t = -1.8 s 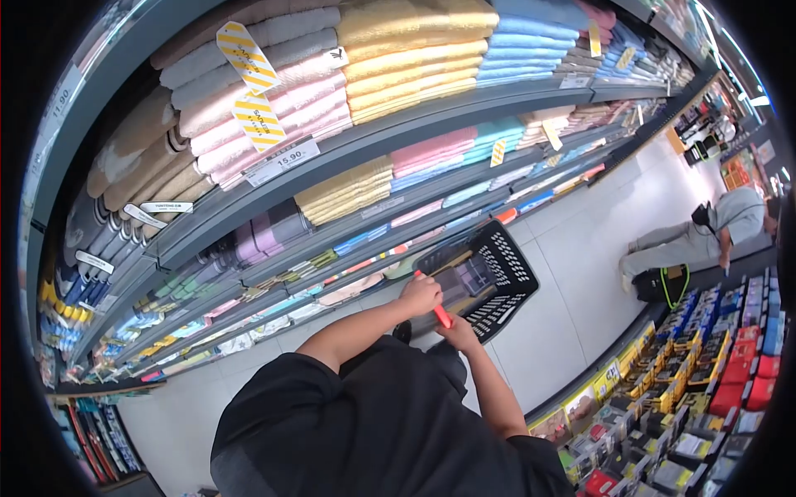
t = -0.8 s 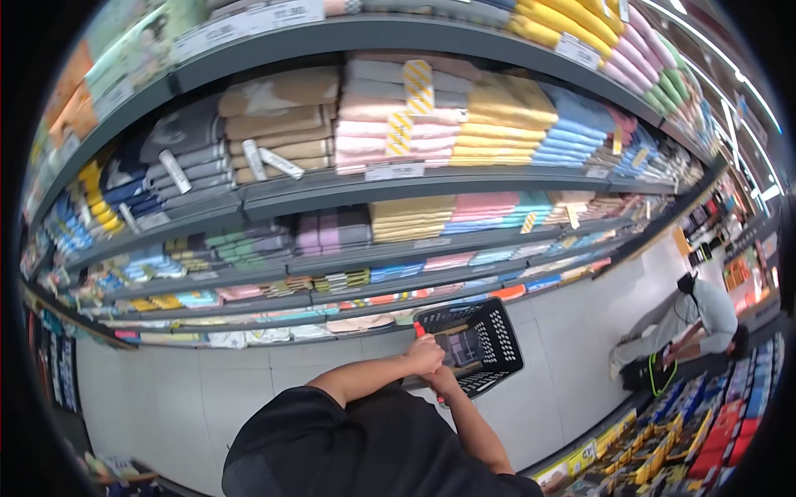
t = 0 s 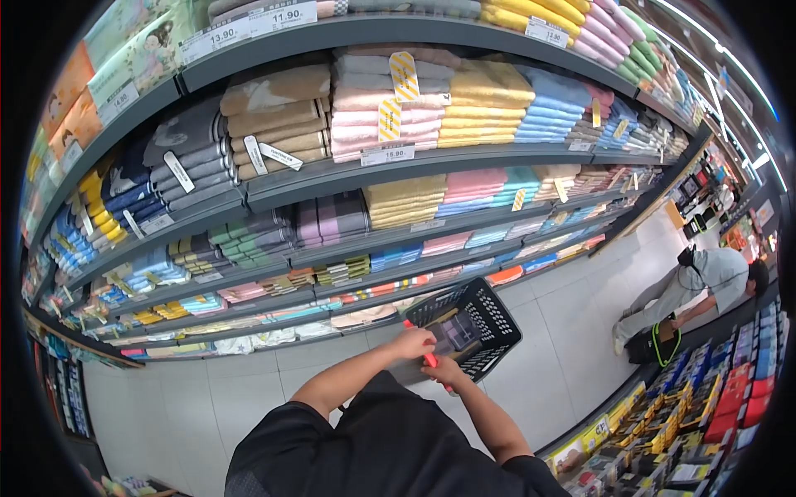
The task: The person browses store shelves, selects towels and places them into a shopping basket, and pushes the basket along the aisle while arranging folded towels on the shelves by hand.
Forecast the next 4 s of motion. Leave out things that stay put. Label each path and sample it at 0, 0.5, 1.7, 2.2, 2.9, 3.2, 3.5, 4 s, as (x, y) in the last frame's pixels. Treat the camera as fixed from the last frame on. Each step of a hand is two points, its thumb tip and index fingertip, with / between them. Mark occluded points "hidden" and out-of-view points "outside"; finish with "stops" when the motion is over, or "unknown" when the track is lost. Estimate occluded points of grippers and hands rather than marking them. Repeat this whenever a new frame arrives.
folded yellow towel: (490, 82) (490, 82) (490, 82) (490, 82) (490, 82) (485, 76) (485, 67) (497, 106)
left hand: (433, 347)/(434, 342) (333, 120)/(336, 111) (364, 78)/(353, 65) (409, 100)/(417, 65) (428, 85)/(408, 52) (452, 91)/(445, 58) (506, 128)/(492, 114) (484, 97)/(485, 103)
right hand: (422, 368)/(427, 368) (432, 318)/(436, 315) (440, 93)/(436, 64) (508, 98)/(501, 83) (497, 102)/(496, 76) (513, 95)/(512, 80) (513, 84)/(520, 70) (526, 143)/(534, 123)

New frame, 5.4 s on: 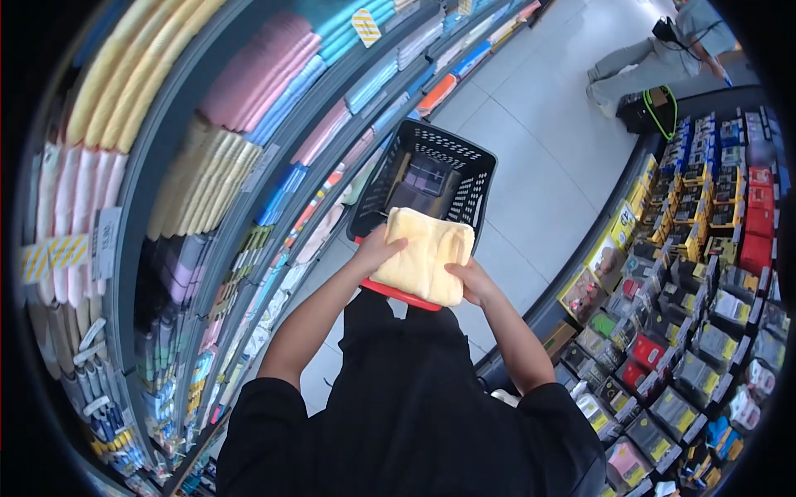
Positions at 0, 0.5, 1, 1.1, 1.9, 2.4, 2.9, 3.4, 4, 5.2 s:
black shopping basket with red handle: (429, 193) (429, 193) (429, 193) (429, 193) (418, 202) (409, 223) (393, 261) (384, 285) (384, 272) (327, 332)
folded yellow towel: (425, 255) (430, 212) (437, 175) (425, 188) stops
left hand: (404, 242)/(400, 231) (416, 214)/(406, 206) (414, 180)/(395, 165) (409, 183)/(392, 167) (396, 266)/(397, 260) (371, 293)/(361, 283) (359, 333)/(348, 313) (352, 333)/(338, 312) (351, 334)/(346, 312) (290, 366)/(292, 360)
right hand: (447, 268)/(443, 247) (450, 219)/(451, 204) (453, 190)/(456, 179) (448, 196)/(462, 190) (391, 307)/(389, 283) (380, 310)/(382, 296) (374, 330)/(378, 316) (363, 340)/(363, 332) (366, 327)/(367, 318) (294, 369)/(299, 359)

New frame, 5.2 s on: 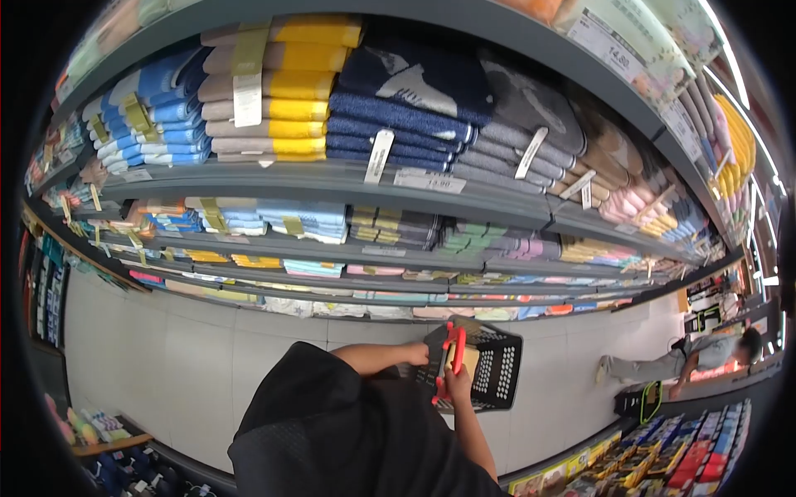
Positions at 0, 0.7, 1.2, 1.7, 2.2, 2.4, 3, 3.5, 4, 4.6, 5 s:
black shopping basket with red handle: (479, 368) (417, 392) (376, 381) (347, 379) (343, 374) (341, 373) (345, 371) (337, 365) (352, 373) (365, 369) (390, 379)
left hand: (426, 364)/(424, 362) (293, 393)/(290, 393) (285, 364)/(287, 356) (303, 377)/(306, 376) (296, 379)/(296, 376) (298, 379)/(299, 377) (306, 376)/(308, 375) (298, 377)/(300, 375) (305, 380)/(308, 378) (330, 377)/(329, 375) (345, 381)/(347, 379)
right hand: (446, 368)/(454, 365) (392, 410)/(399, 408) (335, 389)/(343, 389) (294, 379)/(301, 379) (291, 386)/(300, 389) (294, 387)/(305, 385) (300, 382)/(312, 379) (296, 382)/(306, 380) (300, 385)/(311, 387) (321, 382)/(332, 382) (340, 387)/(350, 386)

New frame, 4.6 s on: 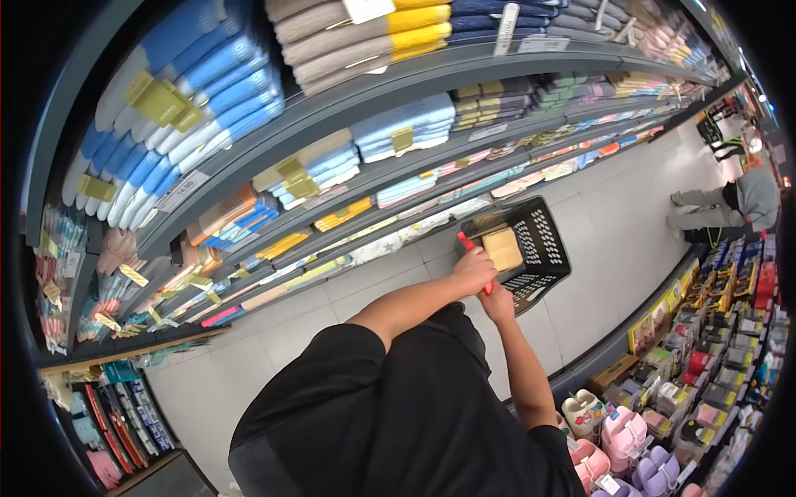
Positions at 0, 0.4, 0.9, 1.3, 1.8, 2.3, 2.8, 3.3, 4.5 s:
black shopping basket with red handle: (515, 253) (538, 252) (555, 238) (557, 238) (553, 241) (554, 241) (567, 240) stops
left hand: (488, 278)/(486, 277) (502, 274)/(504, 271) (522, 261)/(520, 260) (520, 255)/(519, 254) (505, 256)/(510, 251) (504, 272)/(505, 266) (519, 259)/(521, 252) (518, 260)/(520, 253) (525, 260)/(530, 254)
right hand: (479, 289)/(487, 284) (498, 284)/(504, 279) (518, 271)/(522, 268) (511, 268)/(517, 262) (499, 274)/(504, 274) (503, 288)/(509, 290) (524, 274)/(528, 272) (523, 273)/(526, 274) (530, 273)/(536, 271)

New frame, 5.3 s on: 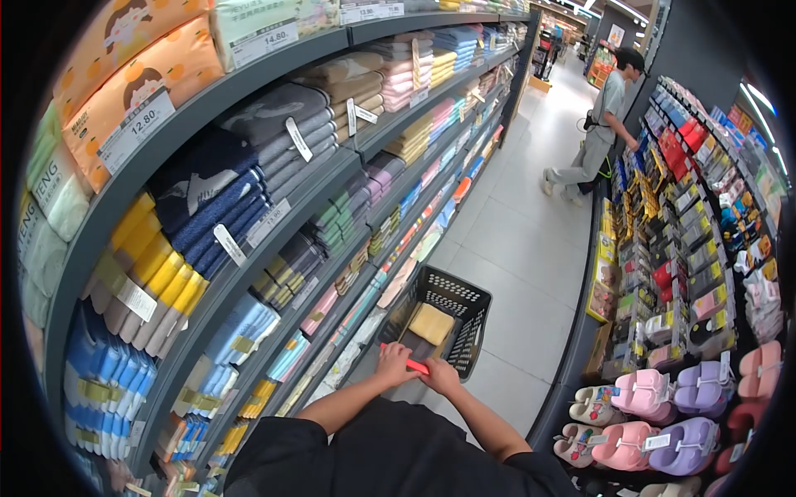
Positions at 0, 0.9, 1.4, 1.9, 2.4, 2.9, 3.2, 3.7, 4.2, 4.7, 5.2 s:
black shopping basket with red handle: (438, 323) (436, 306) (441, 302) (456, 304) (449, 313) (436, 316) (437, 319) (438, 320) (435, 320) (438, 324) (454, 316)
left hand: (416, 373)/(410, 353) (400, 349)/(389, 334) (411, 330)/(405, 319) (469, 327)/(459, 321) (491, 341)/(478, 337) (514, 335)/(502, 335) (513, 341)/(497, 339) (507, 341)/(491, 340) (501, 343)/(487, 345) (507, 356)/(500, 356) (458, 367)/(440, 363)
right hand: (420, 375)/(425, 366) (465, 360)/(464, 349) (484, 350)/(481, 344) (521, 332)/(520, 332) (530, 318)/(528, 319) (512, 325)/(507, 326) (513, 337)/(504, 335) (508, 331)/(498, 325) (500, 327)/(492, 323) (511, 348)/(508, 345) (466, 367)/(467, 367)

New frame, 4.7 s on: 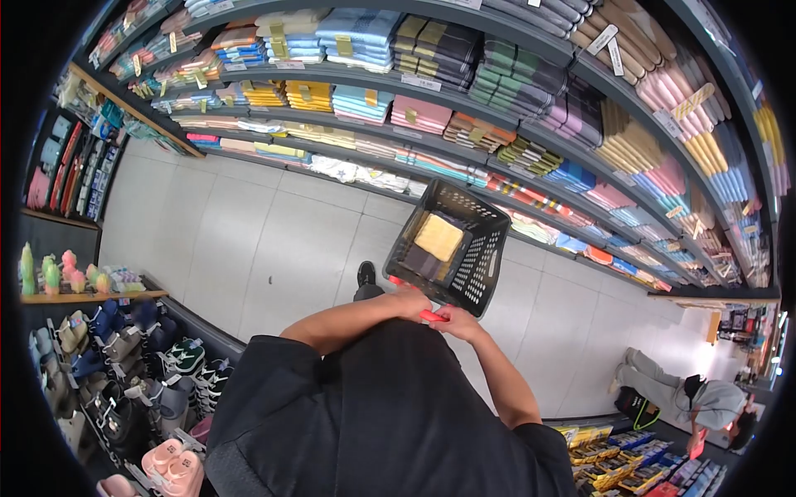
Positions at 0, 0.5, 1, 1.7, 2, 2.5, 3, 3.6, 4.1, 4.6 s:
black shopping basket with red handle: (448, 248) (460, 262) (491, 267) (505, 251) stops
left hand: (420, 322)/(420, 315) (395, 262)/(395, 240) (429, 265)/(430, 252) (483, 83)/(480, 65) (503, 59)/(497, 42) (500, 67)/(499, 57) (495, 55)/(500, 48) (485, 23)/(490, 24) (497, 7)/(503, 7) (493, 28)/(494, 27)
right hand: (431, 325)/(435, 322) (398, 273)/(399, 276) (446, 243)/(453, 236) (475, 209)/(484, 204) (551, 90)/(565, 74) (548, 79)/(555, 75) (556, 73)/(563, 66) (565, 74)/(558, 74) (586, 62)/(578, 59) (584, 63)/(577, 62)

